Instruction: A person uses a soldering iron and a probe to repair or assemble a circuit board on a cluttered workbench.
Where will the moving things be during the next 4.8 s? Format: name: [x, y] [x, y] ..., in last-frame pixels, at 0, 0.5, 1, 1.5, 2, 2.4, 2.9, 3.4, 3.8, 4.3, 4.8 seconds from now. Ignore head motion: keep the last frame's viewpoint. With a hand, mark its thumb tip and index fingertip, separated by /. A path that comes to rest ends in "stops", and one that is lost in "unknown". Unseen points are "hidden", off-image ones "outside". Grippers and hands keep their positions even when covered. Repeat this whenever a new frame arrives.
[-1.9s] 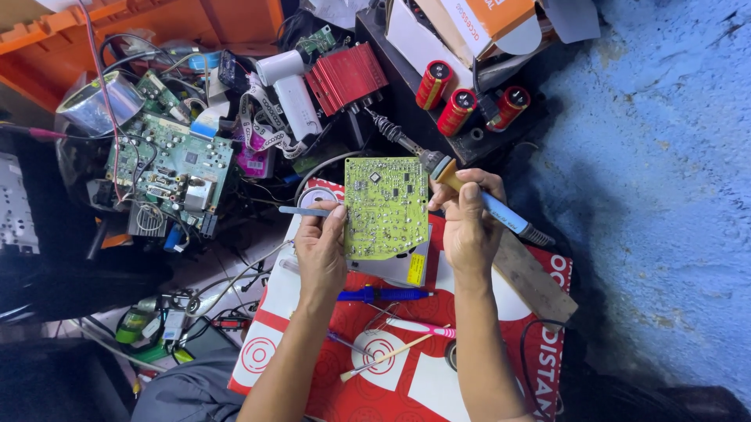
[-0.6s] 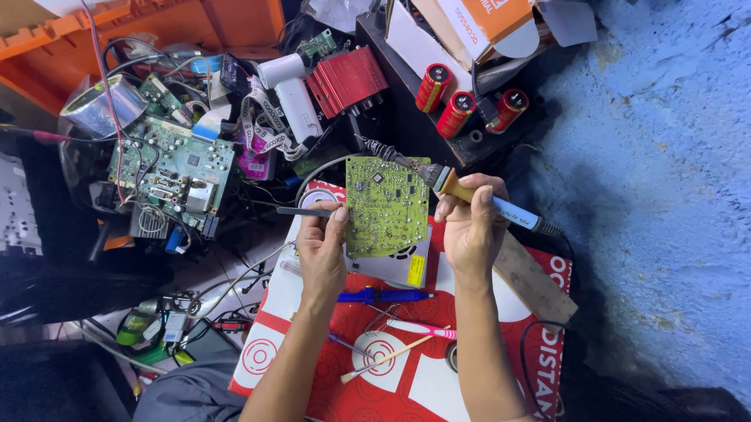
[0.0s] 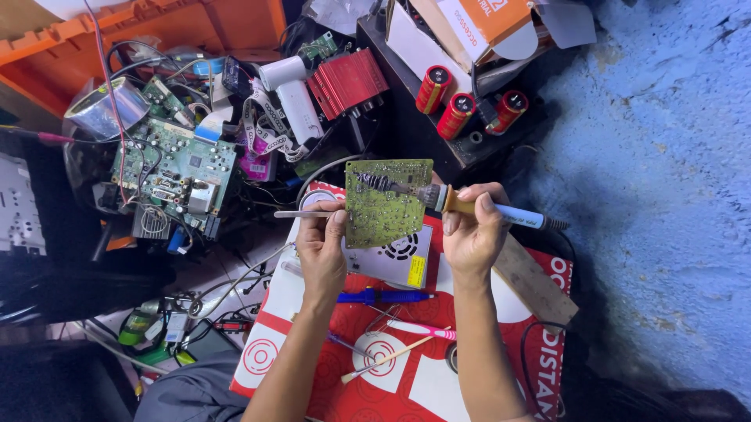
green and tan circuit board: [386, 203] [387, 204] [387, 205] [373, 202] [402, 214] [407, 218] [400, 216] [397, 214] stops
soldering iron with blue handle: [455, 200] [460, 208] [458, 205] [476, 172] [471, 164] [473, 164] [471, 162] [467, 163] stops
metal tweezers: [309, 215] [310, 213] [309, 214] [298, 222] [375, 283] [383, 278] [374, 276] [373, 272] [371, 272] stops
left hand: [342, 211]/[338, 207] [344, 211]/[340, 208] [342, 212]/[338, 208] [331, 218]/[328, 217] [386, 262]/[392, 261] [395, 265]/[397, 270] [384, 258]/[391, 259] [383, 255]/[388, 256] [382, 255]/[386, 254] [378, 259]/[384, 252] [378, 259]/[383, 251]
right hand: [488, 194]/[467, 200] [493, 190]/[468, 202] [494, 187]/[468, 199] [498, 191]/[486, 173] [479, 198]/[474, 176] [448, 200]/[481, 173] [442, 200]/[477, 174] [439, 198]/[472, 172] stops

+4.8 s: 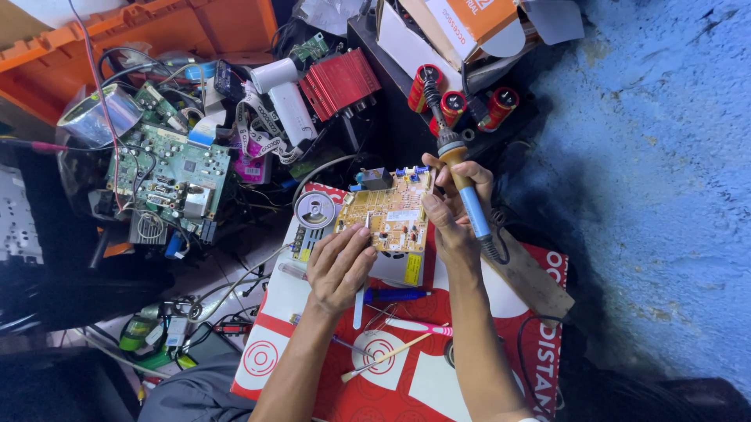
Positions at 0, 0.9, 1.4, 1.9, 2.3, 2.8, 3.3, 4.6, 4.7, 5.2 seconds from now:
metal tweezers: [363, 270] [362, 269] [364, 270] [363, 271] [357, 271] [358, 270] [356, 272] [366, 272] [366, 271] [349, 281]
right hand: [428, 195]/[460, 168] [427, 193]/[460, 167] [429, 193]/[458, 166] [429, 192]/[457, 164] [424, 194]/[454, 165] [423, 192]/[455, 163] [445, 190]/[451, 170] [430, 196]/[456, 166] stops

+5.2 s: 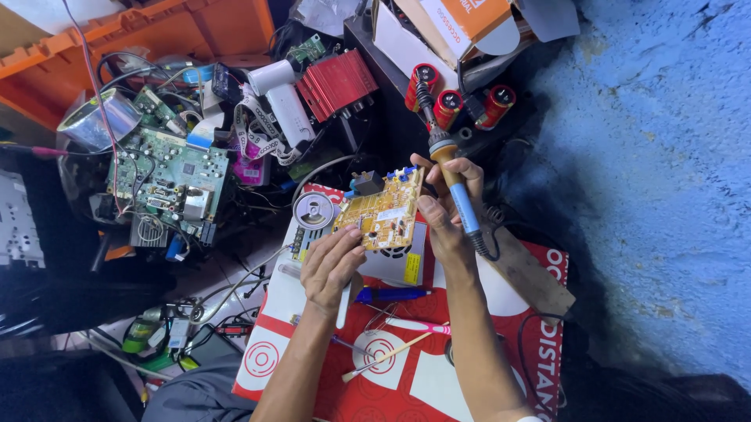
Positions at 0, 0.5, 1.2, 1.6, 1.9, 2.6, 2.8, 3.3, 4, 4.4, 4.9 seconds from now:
green and tan circuit board: [380, 210] [379, 198] [357, 199] stops
soldering iron with blue handle: [446, 158] [442, 160] [431, 163] [432, 163] [436, 164] [456, 177] [457, 180] [470, 203] [462, 218] [486, 235] [461, 227]
metal tweezers: [347, 281] [307, 265] [276, 235] [276, 222] [282, 218] [283, 217] [284, 217] [286, 216] [278, 232] [274, 226] [281, 219]
left hand: [362, 256]/[367, 248] [324, 237]/[339, 237] [305, 222]/[310, 221] [306, 216]/[309, 215] [313, 214]/[314, 212] [310, 212]/[311, 209] [309, 212]/[311, 210] [314, 210]/[314, 208] [317, 225]/[318, 221] [310, 218]/[312, 215] [314, 213]/[315, 210]
right hand: [424, 196]/[451, 165] [406, 208]/[441, 169] [404, 207]/[431, 176] [414, 202]/[431, 174] [432, 196]/[437, 173] [479, 188]/[464, 173] [478, 187]/[470, 174] [485, 208]/[482, 197] [494, 235]/[482, 215] [524, 238]/[501, 226] [482, 219]/[469, 221]

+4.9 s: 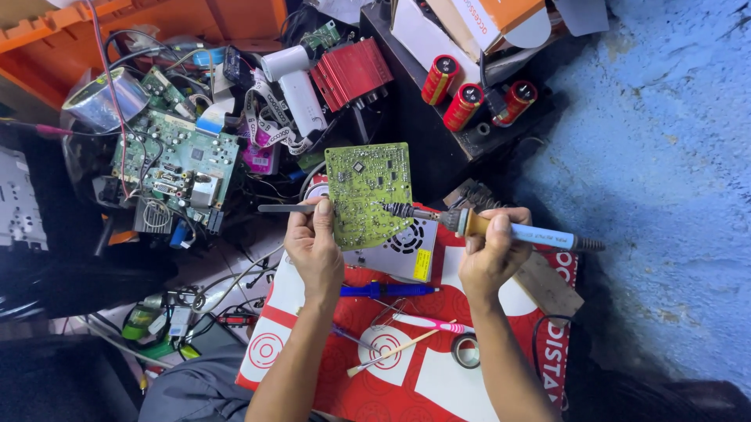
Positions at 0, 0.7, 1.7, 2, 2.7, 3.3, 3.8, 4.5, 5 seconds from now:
green and tan circuit board: [370, 195] [370, 205] [368, 207] [378, 216] stops
soldering iron with blue handle: [476, 224] [471, 230] [485, 214] [479, 218] [470, 245] [465, 245] [462, 247] [444, 266] [436, 220]
metal tweezers: [292, 209] [299, 202] [294, 204] [307, 201] [303, 207] stops
right hand: [499, 216]/[484, 218] [499, 224]/[479, 225] [504, 221]/[501, 212] [501, 222]/[493, 213] [493, 248]/[482, 241] [488, 247]/[476, 243] [483, 247]/[473, 243] [449, 273]/[454, 263] [429, 238]/[432, 225]

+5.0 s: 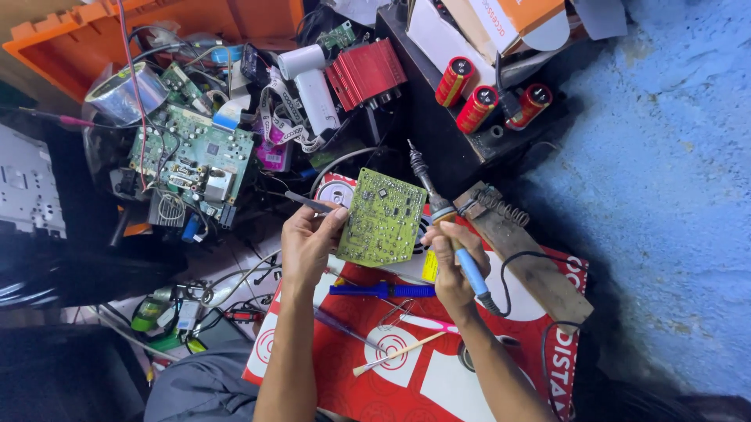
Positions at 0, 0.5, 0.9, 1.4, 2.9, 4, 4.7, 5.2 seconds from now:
green and tan circuit board: [383, 217] [380, 219] [379, 218] [383, 218] [390, 222] [396, 221] [388, 208] [376, 194]
soldering iron with blue handle: [446, 219] [433, 227] [426, 219] [443, 226] [441, 225] [440, 226] [452, 228] [447, 226]
metal tweezers: [313, 204] [312, 203] [312, 204] [313, 204] [317, 212] [322, 214] [311, 212] [300, 214]
left hand: [346, 210]/[342, 209] [344, 211]/[342, 210] [345, 209]/[341, 210] [343, 210]/[341, 209] [352, 216]/[346, 217] [358, 222]/[352, 217] [347, 212]/[339, 208] [337, 206]/[329, 203]
right hand: [438, 237]/[441, 224] [427, 246]/[421, 232] [407, 240]/[412, 225] [406, 255]/[429, 240] [396, 269]/[427, 238] [395, 264]/[426, 237] [398, 265]/[440, 239] [397, 259]/[434, 236]

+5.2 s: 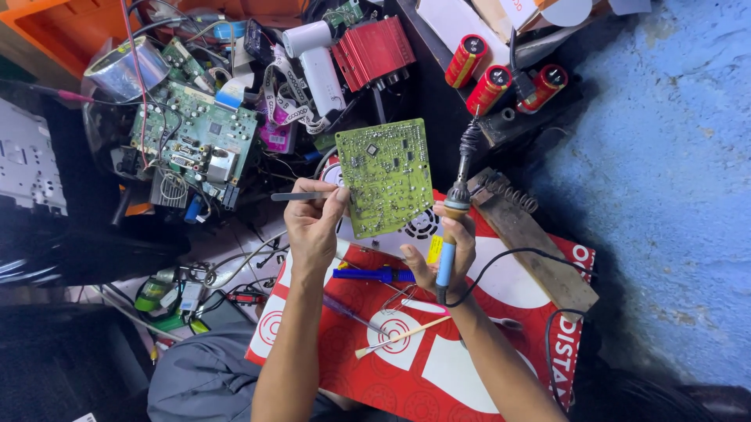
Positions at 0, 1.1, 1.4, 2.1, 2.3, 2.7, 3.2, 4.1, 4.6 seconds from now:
green and tan circuit board: [384, 177] [403, 190] [405, 190] [406, 189] [406, 188] [403, 188] [406, 187] [410, 190] [417, 204]
soldering iron with blue handle: [455, 211] [466, 211] [464, 211] [460, 211] [460, 210] [458, 210] [460, 210] [472, 210] [482, 210]
metal tweezers: [305, 196] [320, 194] [322, 195] [322, 196] [322, 196] [320, 194] [321, 194] [324, 200] [329, 209]
left hand: [344, 188]/[335, 186] [358, 196]/[349, 191] [361, 196]/[352, 191] [361, 194]/[351, 189] [361, 195]/[352, 191] [360, 195]/[352, 190] [359, 195]/[353, 188] [361, 203]/[358, 192] [363, 212]/[364, 205]
right hand: [404, 244]/[443, 221] [408, 235]/[457, 221] [408, 232]/[457, 220] [402, 233]/[451, 219] [403, 233]/[451, 218] [399, 235]/[448, 218] [401, 232]/[450, 218] [410, 225]/[460, 214] [422, 219]/[477, 214]

